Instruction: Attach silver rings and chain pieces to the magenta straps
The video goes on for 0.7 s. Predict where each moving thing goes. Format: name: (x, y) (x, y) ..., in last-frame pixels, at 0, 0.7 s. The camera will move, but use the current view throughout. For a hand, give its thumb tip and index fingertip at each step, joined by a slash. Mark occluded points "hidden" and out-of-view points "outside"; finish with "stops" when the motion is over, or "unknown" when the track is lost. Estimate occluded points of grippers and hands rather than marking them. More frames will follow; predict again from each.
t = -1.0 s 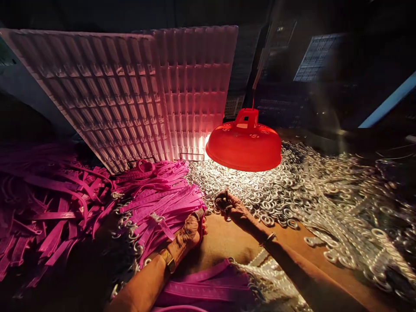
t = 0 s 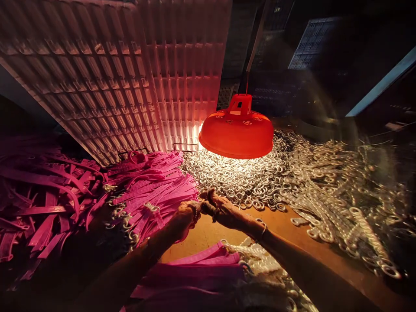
magenta strap with silver clasp: (162, 226) (160, 294)
left hand: (203, 205)/(200, 214) (229, 296)/outside
right hand: (204, 206)/(206, 208) (223, 302)/(222, 310)

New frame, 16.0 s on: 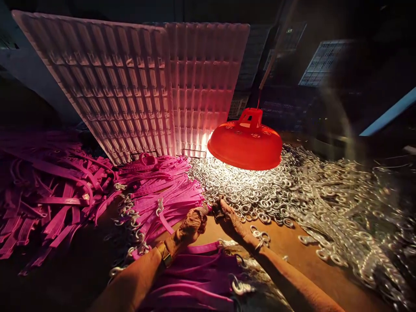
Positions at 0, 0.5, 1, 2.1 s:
magenta strap with silver clasp: (170, 230) (166, 238) (164, 260) (190, 249)
left hand: (208, 208)/(204, 220) (213, 222)/(213, 229) (226, 270)/(215, 291) (184, 254)/(178, 261)

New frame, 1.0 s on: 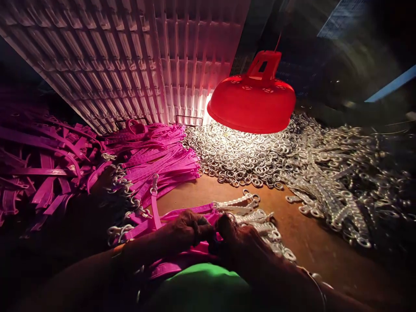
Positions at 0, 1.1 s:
magenta strap with silver clasp: (158, 223) (185, 212)
left hand: (221, 228)/(209, 244) (179, 216)/(174, 221)

